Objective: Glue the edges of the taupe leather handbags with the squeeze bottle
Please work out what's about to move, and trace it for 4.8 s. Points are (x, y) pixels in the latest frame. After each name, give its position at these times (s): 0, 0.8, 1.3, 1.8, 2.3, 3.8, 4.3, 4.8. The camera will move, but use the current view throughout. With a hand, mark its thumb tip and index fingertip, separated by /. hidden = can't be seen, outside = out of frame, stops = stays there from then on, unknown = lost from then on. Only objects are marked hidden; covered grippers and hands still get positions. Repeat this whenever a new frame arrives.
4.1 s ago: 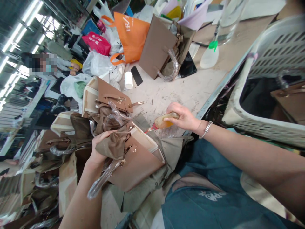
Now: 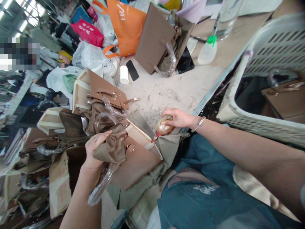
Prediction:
taupe leather handbag: (133, 156) (134, 155) (132, 156) (133, 156) (133, 156) (105, 142) (121, 151) (134, 159)
amber glue squeeze bottle with red nozzle: (164, 127) (164, 127) (164, 127) (165, 126) (164, 128) (185, 92) (189, 88) (172, 97)
left hand: (111, 140)/(112, 138) (116, 139)/(116, 135) (115, 140)/(115, 136) (115, 140)/(115, 135) (115, 140)/(115, 136) (72, 166)/(84, 150) unknown
right hand: (162, 124)/(163, 121) (162, 125)/(164, 122) (162, 125)/(163, 121) (162, 124)/(163, 121) (162, 125)/(163, 122) (191, 86)/(183, 89) (191, 89)/(190, 87) (174, 98)/(177, 96)

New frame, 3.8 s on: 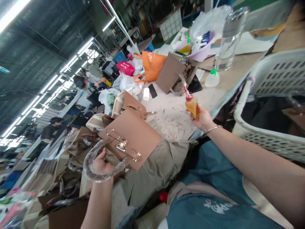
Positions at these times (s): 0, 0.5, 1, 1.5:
taupe leather handbag: (130, 139) (139, 149) (147, 158) (148, 162)
amber glue squeeze bottle with red nozzle: (193, 107) (196, 104) (183, 110) (195, 113)
right hand: (197, 103)/(191, 104) (197, 105)/(197, 103) (184, 111)/(187, 110) (194, 116)/(200, 116)

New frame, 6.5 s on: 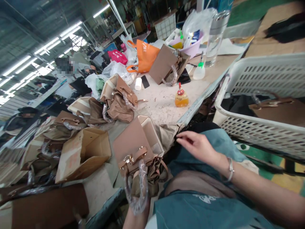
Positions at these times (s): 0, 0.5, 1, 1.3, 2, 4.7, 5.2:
amber glue squeeze bottle with red nozzle: (182, 99) (182, 99) (180, 100) (180, 120) (176, 157) (177, 153) (178, 152)
right hand: (180, 140)/(178, 137) (181, 106)/(188, 90) (178, 105)/(183, 95) (185, 125)/(181, 114) (186, 150)/(185, 141) (182, 150)/(182, 145) (184, 151)/(183, 145)

